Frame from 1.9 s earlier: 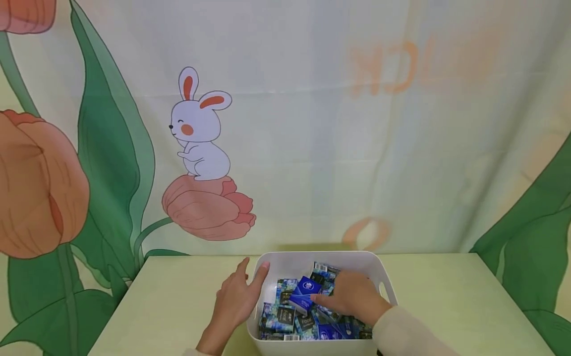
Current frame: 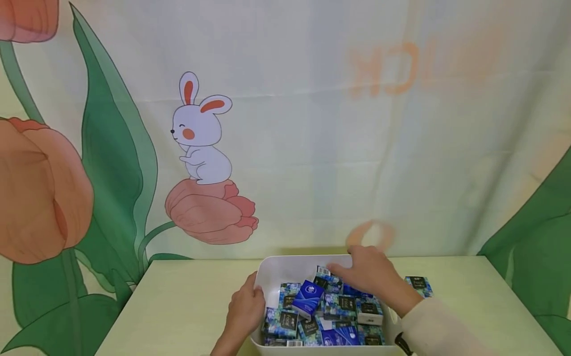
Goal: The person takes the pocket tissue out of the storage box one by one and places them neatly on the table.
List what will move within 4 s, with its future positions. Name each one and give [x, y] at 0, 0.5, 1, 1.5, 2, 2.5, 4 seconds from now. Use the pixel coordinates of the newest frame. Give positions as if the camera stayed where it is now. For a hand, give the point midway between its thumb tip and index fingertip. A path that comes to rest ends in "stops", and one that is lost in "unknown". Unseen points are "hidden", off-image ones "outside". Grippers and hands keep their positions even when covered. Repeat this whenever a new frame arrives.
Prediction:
dark blue tissue pack: [308, 298] [306, 304] [320, 282] [335, 259] [444, 272] hidden [442, 290]
right hand: [327, 252] [291, 279] [290, 291] [329, 262] [419, 268] unknown

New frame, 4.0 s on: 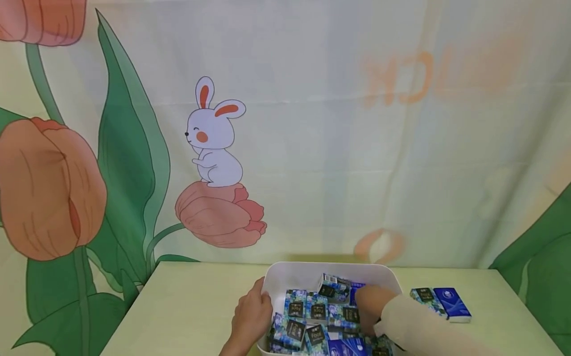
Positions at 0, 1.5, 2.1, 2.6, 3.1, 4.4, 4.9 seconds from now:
floral tissue pack with black label: [334, 289] [334, 289] [334, 289] [325, 290] [316, 291] [329, 296] [433, 258]

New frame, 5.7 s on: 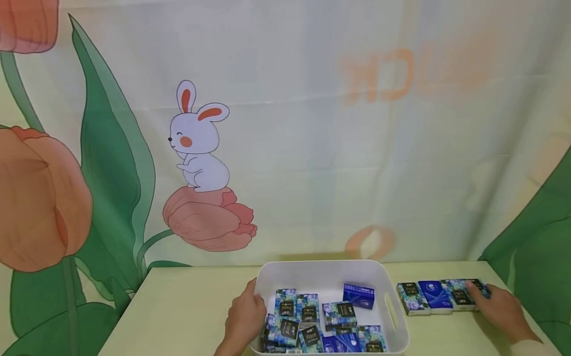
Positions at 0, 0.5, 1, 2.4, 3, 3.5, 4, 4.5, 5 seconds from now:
floral tissue pack with black label: [457, 278] [480, 295] stops
floral tissue pack with black label: [339, 314] [339, 314] [339, 314] [327, 299] [392, 289] [430, 333] [423, 328] [424, 335] [424, 335]

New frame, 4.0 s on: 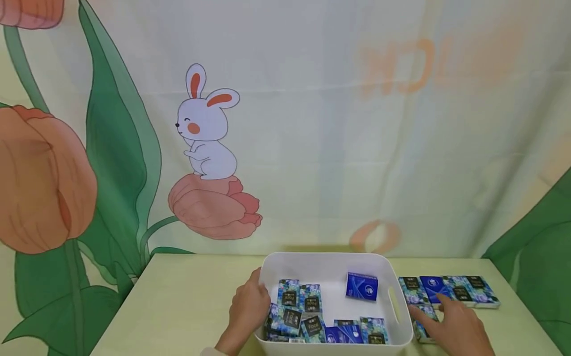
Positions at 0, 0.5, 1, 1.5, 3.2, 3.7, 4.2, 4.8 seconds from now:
dark blue tissue pack: [344, 334] [344, 334] [337, 334] [334, 333] hidden [452, 326] [448, 320] [448, 320]
right hand: [397, 284] [329, 282] [324, 318] [320, 321] unknown

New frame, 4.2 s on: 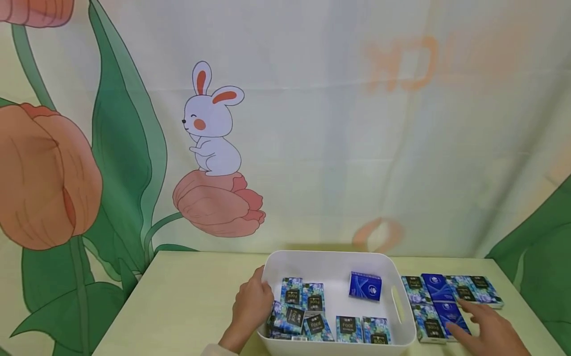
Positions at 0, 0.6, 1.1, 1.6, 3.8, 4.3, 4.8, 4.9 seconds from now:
dark blue tissue pack: [365, 287] [365, 287] [359, 288] hidden hidden hidden [474, 314] [474, 314]

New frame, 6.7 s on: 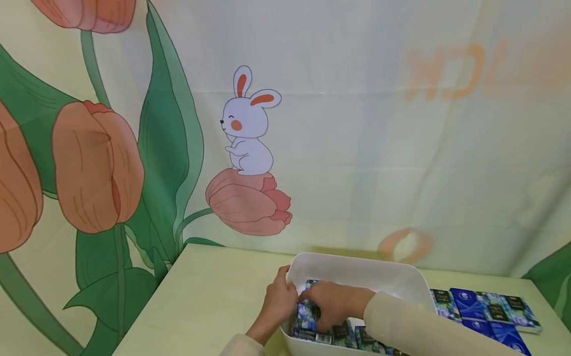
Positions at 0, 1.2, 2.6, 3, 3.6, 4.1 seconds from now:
floral tissue pack with black label: [308, 315] [387, 295] hidden hidden [541, 344] [541, 344]
right hand: [298, 300] [365, 283] unknown

